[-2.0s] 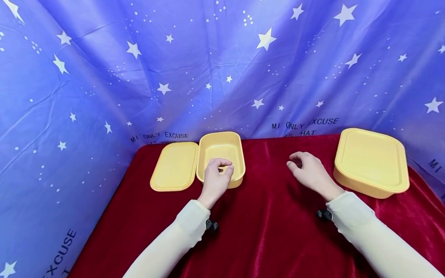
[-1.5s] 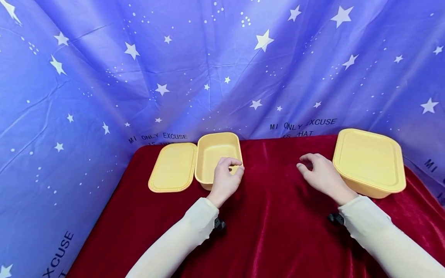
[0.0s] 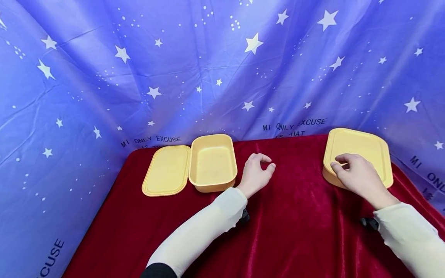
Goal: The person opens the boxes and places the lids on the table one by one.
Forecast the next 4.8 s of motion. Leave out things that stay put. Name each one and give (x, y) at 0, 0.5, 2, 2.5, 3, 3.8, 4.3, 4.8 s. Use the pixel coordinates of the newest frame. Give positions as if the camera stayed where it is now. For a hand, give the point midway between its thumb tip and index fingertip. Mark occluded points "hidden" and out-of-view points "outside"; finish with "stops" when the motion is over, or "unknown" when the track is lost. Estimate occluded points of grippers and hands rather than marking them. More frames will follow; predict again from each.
large yellow box: (339, 181) (339, 181) (339, 181) (339, 181) (339, 181) (354, 183) stops
left hand: (279, 164) (290, 164) (319, 168) (325, 167) (329, 169) (335, 169) stops
right hand: (340, 161) (356, 163) (381, 169) (387, 169) (389, 169) stops

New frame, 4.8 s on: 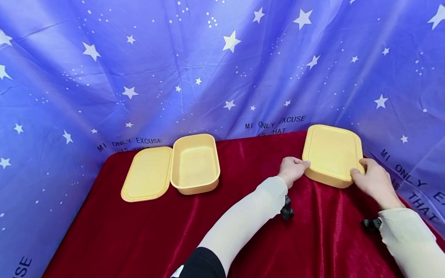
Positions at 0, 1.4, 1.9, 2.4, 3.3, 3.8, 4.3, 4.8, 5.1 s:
large yellow box: (328, 180) (323, 180) (320, 181) (316, 181) (311, 181) (308, 180) (304, 180) (301, 180) (300, 180)
large yellow lid: (333, 152) (326, 152) (323, 152) (318, 152) (311, 152) (307, 152) (304, 152) (300, 151) (299, 151)
left hand: (314, 165) (310, 168) (307, 169) (303, 169) (298, 170) (294, 170) (291, 172) (288, 171) (287, 172)
right hand: (364, 164) (358, 163) (355, 163) (350, 161) (343, 161) (339, 160) (335, 160) (332, 159) (330, 159)

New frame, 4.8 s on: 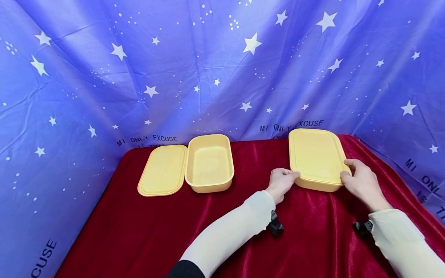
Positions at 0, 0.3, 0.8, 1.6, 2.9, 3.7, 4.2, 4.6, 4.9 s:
large yellow box: (318, 185) (317, 185) (314, 185) (308, 185) (303, 184) (299, 184) (296, 184) (294, 184) (292, 184)
large yellow lid: (318, 156) (316, 156) (314, 155) (307, 155) (300, 155) (296, 155) (293, 155) (290, 155) (288, 155)
left hand: (304, 176) (303, 176) (301, 176) (296, 176) (290, 177) (287, 177) (284, 177) (281, 177) (280, 177)
right hand: (351, 166) (349, 165) (346, 165) (340, 164) (333, 163) (329, 163) (326, 162) (323, 162) (321, 161)

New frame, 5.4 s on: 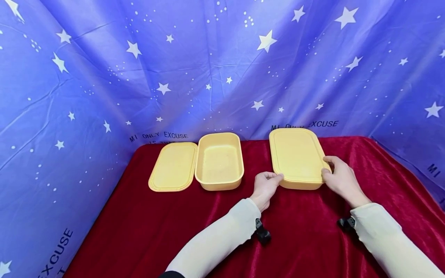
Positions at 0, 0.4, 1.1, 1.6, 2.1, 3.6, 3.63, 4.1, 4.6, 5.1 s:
large yellow box: (301, 185) (299, 185) (296, 185) (292, 184) (290, 183) (285, 183) stops
large yellow lid: (298, 155) (296, 155) (291, 155) (288, 154) (285, 154) (280, 154) stops
left hand: (289, 178) (286, 177) (283, 177) (279, 177) (276, 177) (270, 175) (270, 175) (269, 170) stops
right hand: (332, 163) (330, 163) (325, 162) (321, 161) (318, 161) (312, 160) stops

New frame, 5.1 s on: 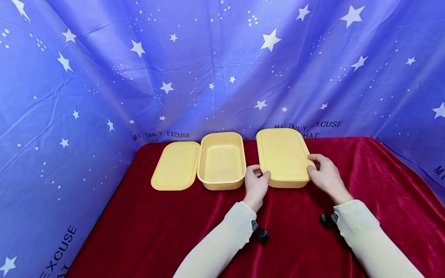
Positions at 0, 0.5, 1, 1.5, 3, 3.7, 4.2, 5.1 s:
right hand: (317, 161) (317, 161) (317, 161) (317, 161) (315, 159) (298, 167) (290, 175) (290, 178)

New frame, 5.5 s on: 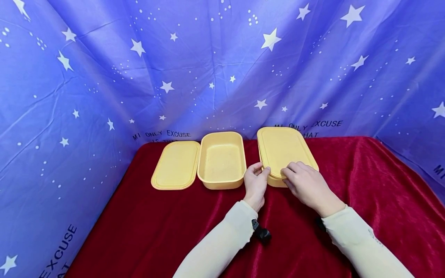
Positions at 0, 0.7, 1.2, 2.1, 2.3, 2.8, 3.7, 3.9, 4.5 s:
right hand: (291, 177) (293, 178) (294, 177) (295, 178) (294, 177) (295, 176) (300, 174) (300, 173) (303, 173)

